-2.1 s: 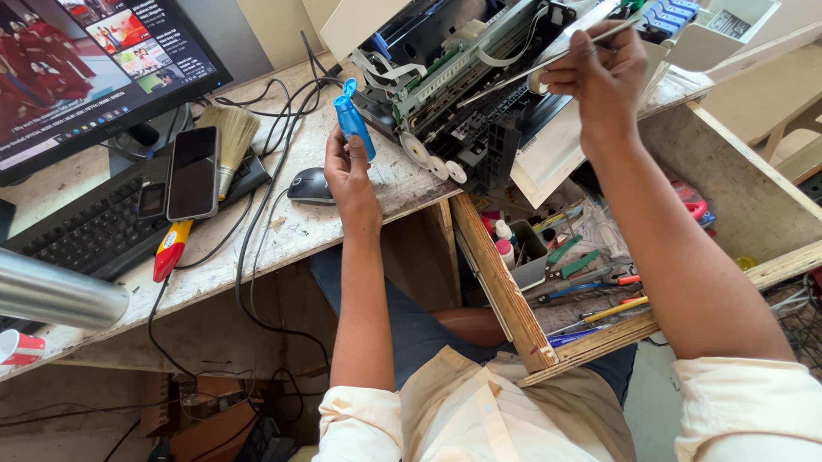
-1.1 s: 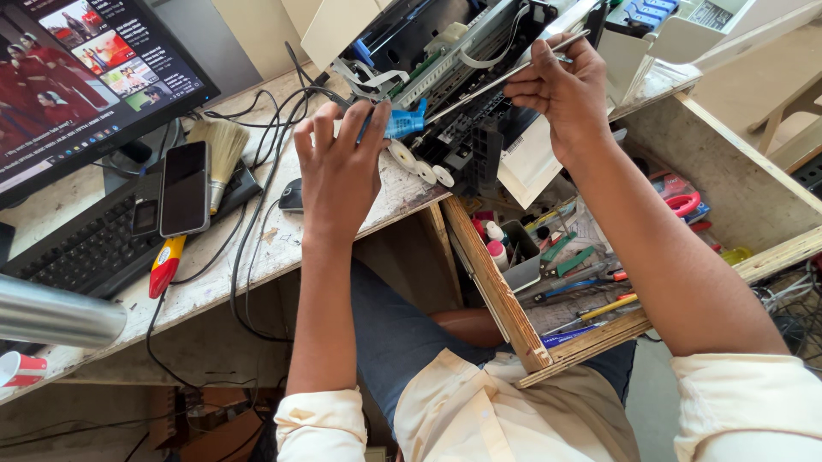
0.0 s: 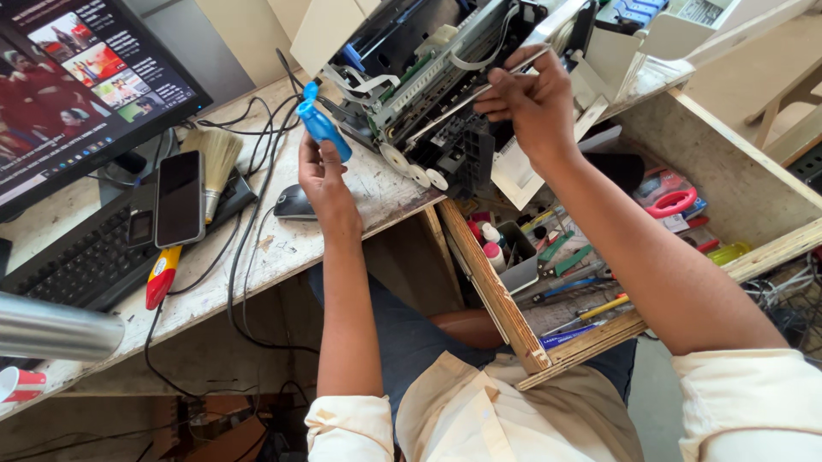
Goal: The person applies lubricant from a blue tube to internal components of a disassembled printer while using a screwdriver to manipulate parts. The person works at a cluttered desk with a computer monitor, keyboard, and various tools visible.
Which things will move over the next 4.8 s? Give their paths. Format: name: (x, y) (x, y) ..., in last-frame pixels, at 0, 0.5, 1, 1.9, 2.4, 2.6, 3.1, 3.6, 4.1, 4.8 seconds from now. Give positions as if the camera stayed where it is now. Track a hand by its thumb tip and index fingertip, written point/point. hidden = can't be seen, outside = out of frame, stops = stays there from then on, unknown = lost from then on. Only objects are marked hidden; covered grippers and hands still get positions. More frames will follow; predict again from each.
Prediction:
long thin metal screwdriver rod: (478, 94) (475, 96) (476, 95) (488, 84) (487, 85) (486, 86) (499, 77) (492, 83) (491, 84) (621, 0)
left hand: (327, 138)/(321, 123) (334, 149)/(326, 135) stops
right hand: (498, 74)/(507, 66) (491, 78)/(502, 71) (492, 77)/(503, 70) (498, 70)/(511, 61) (499, 70)/(512, 59) (496, 72)/(508, 62) (507, 63)/(521, 52) (501, 71)/(513, 59) (498, 72)/(511, 59) outside

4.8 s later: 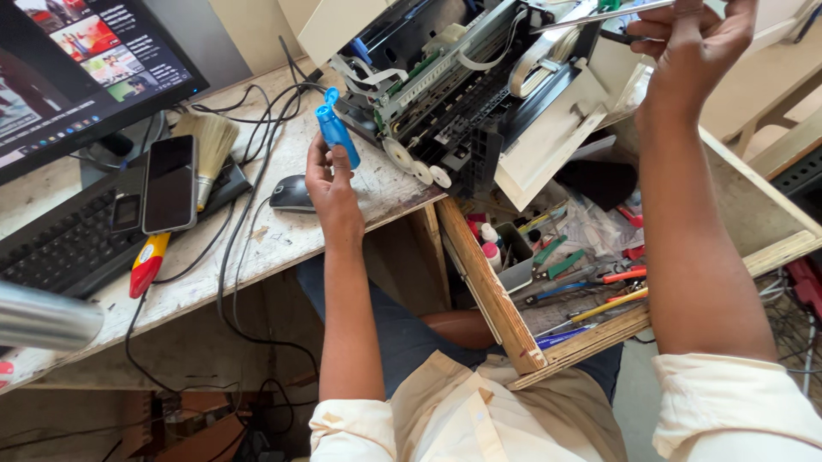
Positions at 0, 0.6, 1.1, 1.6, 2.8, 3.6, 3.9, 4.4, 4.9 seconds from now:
blue flip-cap lubricant bottle: (337, 135) (339, 135) (340, 136) (340, 135) (416, 98) (418, 94) (407, 103) (326, 115) (335, 121)
long thin metal screwdriver rod: (629, 12) (667, 6) (667, 5) (665, 11) (536, 55) (537, 57) (558, 38) outside outside
left hand: (342, 146)/(330, 128) (343, 144)/(333, 128) (344, 144)/(334, 127) (344, 145)/(333, 126) (407, 111)/(412, 74) (396, 106)/(416, 70) (401, 116)/(393, 84) (337, 124)/(314, 104) (344, 125)/(326, 110)
right hand: outside outside outside outside (576, 22)/(577, 31) (577, 25)/(575, 33) (604, 10)/(597, 25) outside outside

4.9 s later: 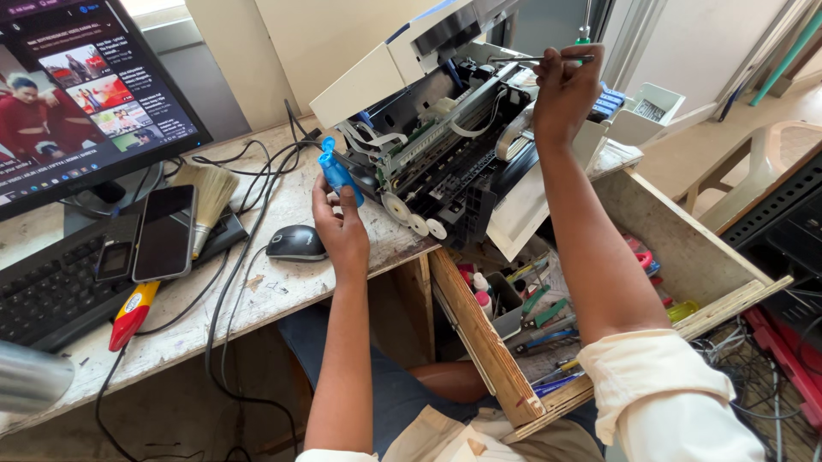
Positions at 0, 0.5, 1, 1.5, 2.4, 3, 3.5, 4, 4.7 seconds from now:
long thin metal screwdriver rod: (541, 59) (538, 63) (535, 65) (537, 65) (533, 67) (532, 67) (533, 67) (572, 47) hidden
right hand: (551, 47)/(563, 55) (549, 54)/(561, 61) (547, 53)/(558, 63) (548, 53)/(560, 63) (548, 56)/(561, 64) (547, 56)/(559, 63) (544, 57)/(558, 62) (587, 29)/(600, 31) (742, 37)/(721, 44)

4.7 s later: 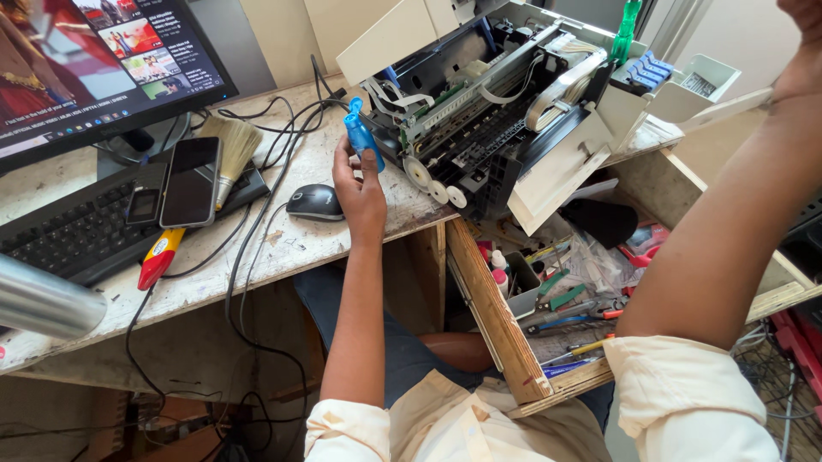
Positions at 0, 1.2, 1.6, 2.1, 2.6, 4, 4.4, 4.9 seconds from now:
long thin metal screwdriver rod: hidden (583, 178) (588, 161) (526, 214) (524, 226) (523, 231) (533, 233) (542, 233)
right hand: outside/(796, 12) (608, 146)/(615, 145) (617, 135)/(631, 126) (543, 218)/(555, 222) (535, 229)/(545, 231) (533, 247)/(544, 246) (531, 248)/(549, 244) (554, 236)/(566, 237)

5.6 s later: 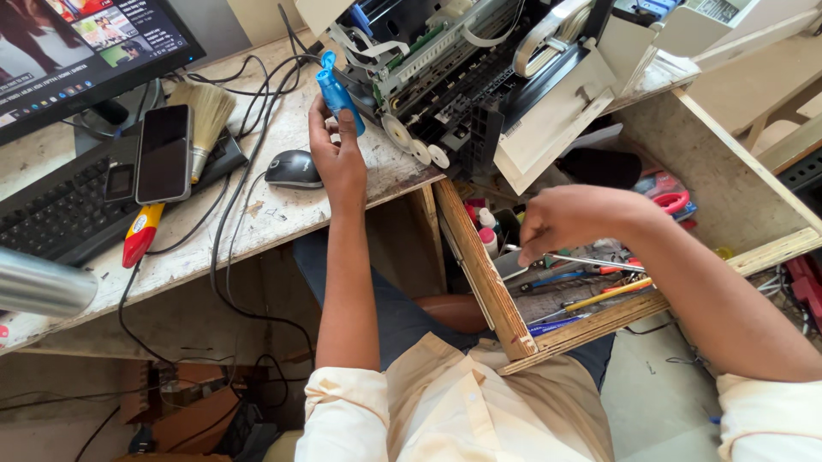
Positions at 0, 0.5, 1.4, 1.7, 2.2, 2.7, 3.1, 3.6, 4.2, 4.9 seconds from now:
blue flip-cap lubricant bottle: (339, 101) (342, 103) (369, 122) (369, 124) (370, 124) (368, 122) (360, 120) (362, 119) (363, 124) (362, 127)
long thin metal screwdriver rod: (586, 261) (570, 298) stops
left hand: (349, 107)/(331, 90) (349, 108)/(329, 91) (362, 116)/(350, 96) (362, 112)/(352, 94) (357, 108)/(355, 91) (362, 106)/(349, 88) (358, 107)/(347, 96) (372, 111)/(355, 106) (375, 117)/(353, 112) (356, 108)/(339, 95)
right hand: (523, 265)/(539, 252) (518, 281)/(531, 264) (522, 266)/(534, 245) (521, 266)/(533, 246) (520, 267)/(532, 245) (518, 267)/(537, 246) (517, 266)/(530, 243) (517, 265)/(531, 244) (512, 264)/(525, 242) (604, 169)/(591, 162)

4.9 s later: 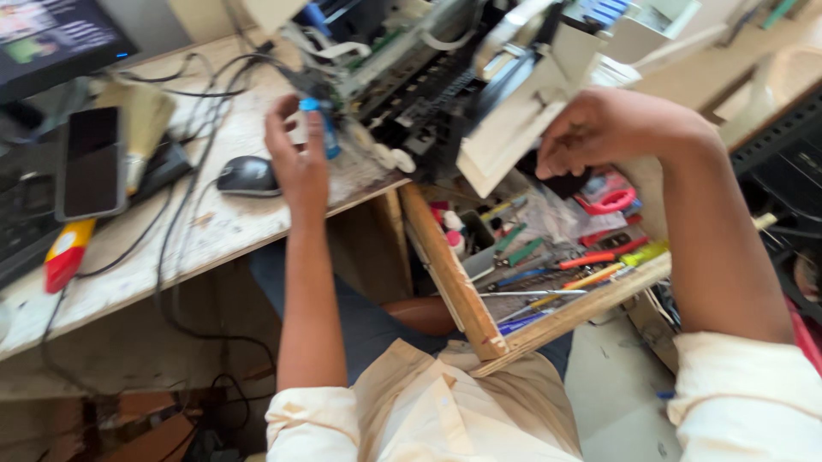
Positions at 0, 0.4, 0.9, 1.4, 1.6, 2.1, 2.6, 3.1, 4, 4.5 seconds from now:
left hand: (313, 109)/(295, 95) (301, 110)/(296, 100) (298, 107)/(301, 101) (296, 108)/(300, 102) (298, 111)/(299, 106) (301, 107)/(302, 102) (301, 108)/(302, 103) (302, 109)/(308, 106) (305, 111)/(308, 109) (308, 112)/(308, 108)
right hand: (563, 168)/(550, 162) (555, 196)/(556, 192) (517, 235)/(498, 228) (518, 249)/(488, 226) (517, 246)/(493, 230) (530, 215)/(521, 204) (521, 220)/(515, 206) (518, 250)/(494, 240) (518, 238)/(505, 233) (504, 233)/(502, 227)

